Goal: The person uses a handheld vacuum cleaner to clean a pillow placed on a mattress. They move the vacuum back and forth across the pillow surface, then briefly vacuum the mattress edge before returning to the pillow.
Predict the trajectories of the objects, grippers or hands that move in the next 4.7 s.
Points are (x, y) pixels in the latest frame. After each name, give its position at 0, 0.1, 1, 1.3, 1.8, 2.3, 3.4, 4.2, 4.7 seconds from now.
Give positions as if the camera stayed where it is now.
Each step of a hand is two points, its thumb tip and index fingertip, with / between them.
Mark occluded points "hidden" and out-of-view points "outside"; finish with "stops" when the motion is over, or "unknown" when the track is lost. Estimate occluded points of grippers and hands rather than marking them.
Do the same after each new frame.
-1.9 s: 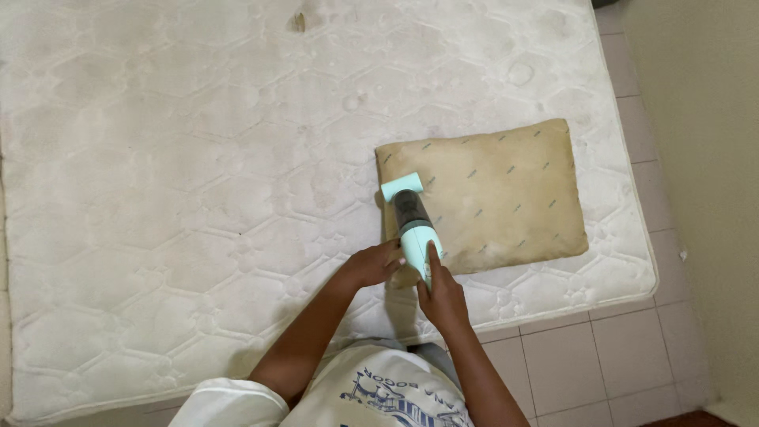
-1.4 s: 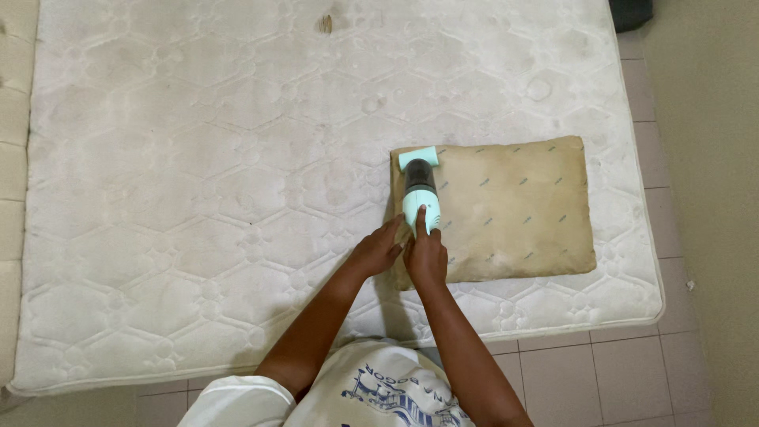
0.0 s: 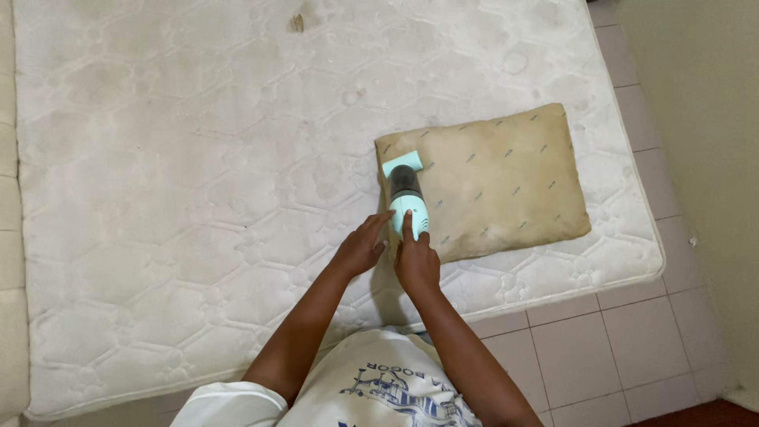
mint green handheld vacuum cleaner: (407, 199) (409, 203) (421, 251) (425, 263) (437, 288) (455, 305) (454, 267) (443, 224) (433, 192)
left hand: (384, 246)/(393, 211) (383, 251)/(397, 215) (398, 280)/(414, 262) (403, 293)/(418, 274) (419, 320)/(431, 301) (438, 343)/(454, 317) (434, 316)/(453, 283) (427, 271)/(443, 238) (420, 241)/(427, 206)
right hand: (399, 245)/(410, 211) (401, 250)/(411, 215) (421, 298)/(427, 260) (427, 308)/(431, 272) (446, 336)/(444, 299) (467, 351)/(469, 318) (456, 312)/(470, 285) (446, 266)/(459, 239) (434, 234)/(446, 207)

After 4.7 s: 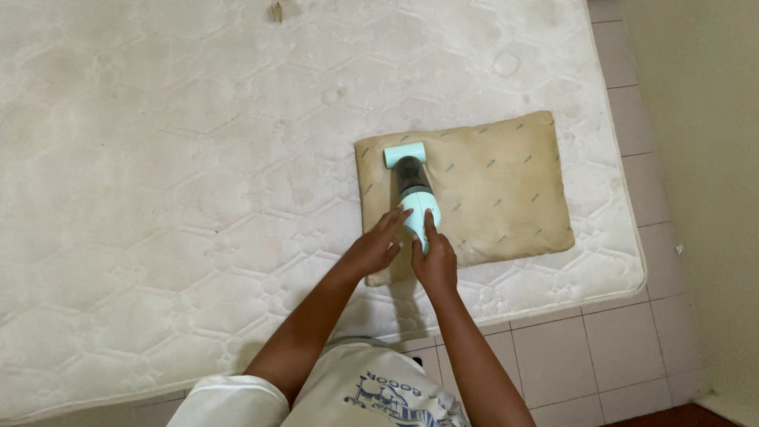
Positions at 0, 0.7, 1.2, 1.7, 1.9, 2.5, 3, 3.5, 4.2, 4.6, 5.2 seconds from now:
mint green handheld vacuum cleaner: (416, 196) (429, 174) (446, 208) (454, 250) (453, 265) (457, 305) (474, 313) (480, 296) (471, 252) (466, 227) (464, 196)
left hand: (401, 247)/(409, 210) (411, 223)/(421, 186) (424, 257)/(440, 222) (429, 296)/(449, 264) (426, 310)/(446, 279) (429, 347)/(453, 318) (445, 358)/(469, 327) (455, 348)/(477, 312) (453, 303)/(470, 267) (449, 279)/(464, 242) (448, 249)/(461, 210)
right hand: (415, 239)/(429, 211) (424, 211)/(441, 185) (442, 246)/(459, 221) (452, 291)/(468, 263) (451, 304)/(467, 276) (456, 344)/(472, 316) (473, 354)/(489, 329) (481, 336)/(496, 310) (474, 292)/(489, 266) (468, 267)/(484, 241) (466, 234)/(482, 209)

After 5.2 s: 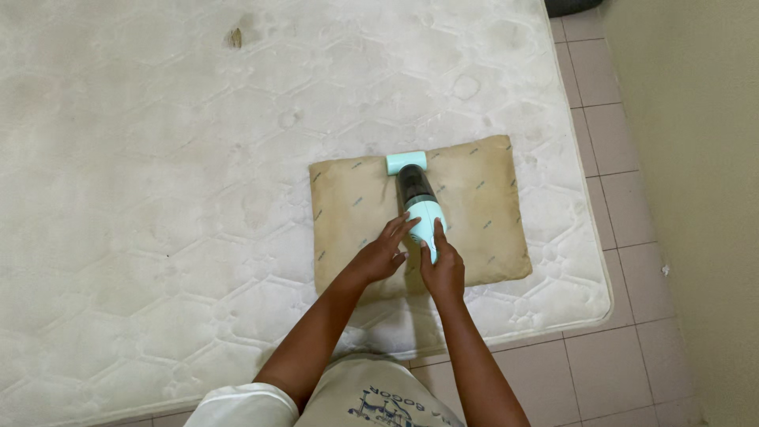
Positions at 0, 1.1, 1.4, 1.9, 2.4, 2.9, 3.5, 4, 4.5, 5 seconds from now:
mint green handheld vacuum cleaner: (421, 204) (443, 227) (450, 254) (457, 296) (470, 313) (482, 310) (479, 277) (472, 259) (468, 248) (464, 234)
left hand: (405, 258)/(417, 219) (416, 278)/(437, 242) (426, 299)/(448, 268) (432, 339)/(455, 312) (443, 359)/(469, 328) (447, 349)/(478, 324) (448, 318)/(476, 292) (441, 303)/(470, 275) (437, 290)/(465, 264) (431, 280)/(457, 251)
right hand: (423, 243)/(439, 218) (443, 267)/(460, 241) (451, 293)/(467, 267) (459, 337)/(474, 307) (474, 355)/(490, 327) (484, 352)/(500, 326) (480, 319)/(496, 294) (475, 301)/(490, 276) (469, 289)/(485, 265) (463, 274)/(481, 250)

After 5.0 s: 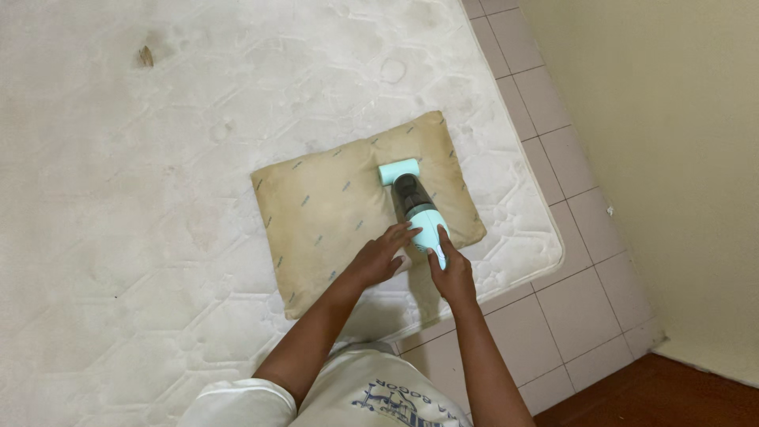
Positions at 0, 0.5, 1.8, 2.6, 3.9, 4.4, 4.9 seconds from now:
mint green handheld vacuum cleaner: (422, 212) (424, 191) (440, 159) (445, 158) (443, 223) (449, 246) (458, 255)
left hand: (400, 262)/(418, 230) (383, 242)/(379, 216) (386, 247)/(379, 222) (406, 253)/(393, 221) (415, 280)/(432, 243) (416, 291)/(431, 258) (431, 301)/(445, 268)
right hand: (428, 250)/(440, 224) (433, 226)/(445, 201) (453, 186)/(461, 162) (463, 186)/(466, 163) (452, 261)/(466, 231) (459, 283)/(471, 250) (470, 291)/(479, 259)

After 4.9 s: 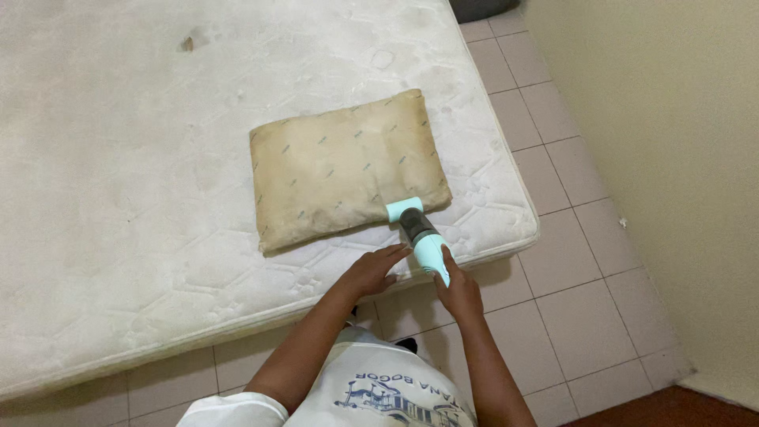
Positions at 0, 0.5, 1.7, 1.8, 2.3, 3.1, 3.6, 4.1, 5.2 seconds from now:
mint green handheld vacuum cleaner: (425, 238) (456, 237) (457, 206) (456, 200) (453, 182) (450, 155) (454, 157) (464, 185) (496, 215)
left hand: (395, 280)/(410, 249) (416, 290)/(428, 259) (431, 247)/(442, 218) (430, 244)/(443, 217) (426, 224)/(432, 198) (418, 203)/(417, 181) (418, 207)/(415, 187) (427, 204)/(418, 186) (441, 216)/(430, 203)
right hand: (434, 275)/(445, 244) (464, 273)/(476, 245) (468, 238)/(479, 215) (468, 233)/(479, 209) (468, 211)/(477, 191) (460, 180)/(473, 160) (465, 183)/(476, 165) (484, 207)/(490, 190) (530, 227)/(520, 210)

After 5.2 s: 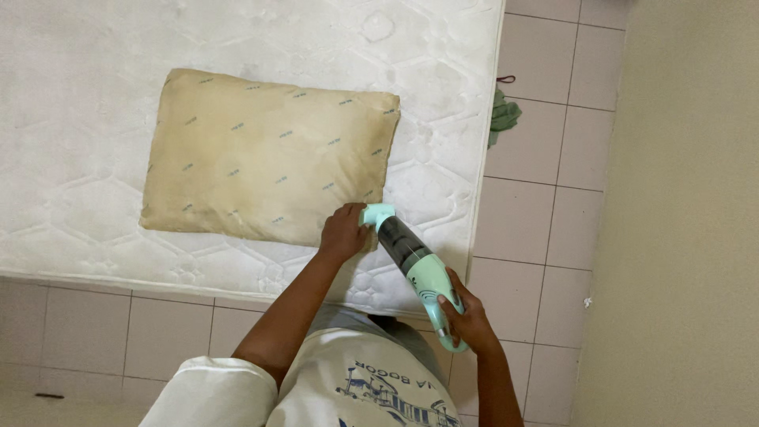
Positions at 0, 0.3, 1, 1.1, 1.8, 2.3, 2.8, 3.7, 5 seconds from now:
mint green handheld vacuum cleaner: (417, 262) (419, 270) (438, 253) (439, 253) (403, 176) (272, 133) (141, 103) (136, 95) (141, 79)
beige patterned pillow: (270, 160) (270, 160) (270, 160) (260, 153) (159, 140) (30, 83) outside outside (157, 137)
left hand: (367, 227)/(364, 206) (365, 228)/(361, 208) (359, 211)/(355, 201) (357, 212)/(359, 206) (241, 141)/(241, 142) outside outside (84, 111)/(69, 91) (69, 145)/(75, 140)
right hand: (439, 299)/(448, 269) (446, 303)/(451, 272) (460, 296)/(470, 265) (460, 296)/(473, 265) (429, 234)/(445, 198) (321, 195)/(326, 146) (218, 158)/(203, 101) (191, 173)/(199, 115) (192, 143)/(199, 87)

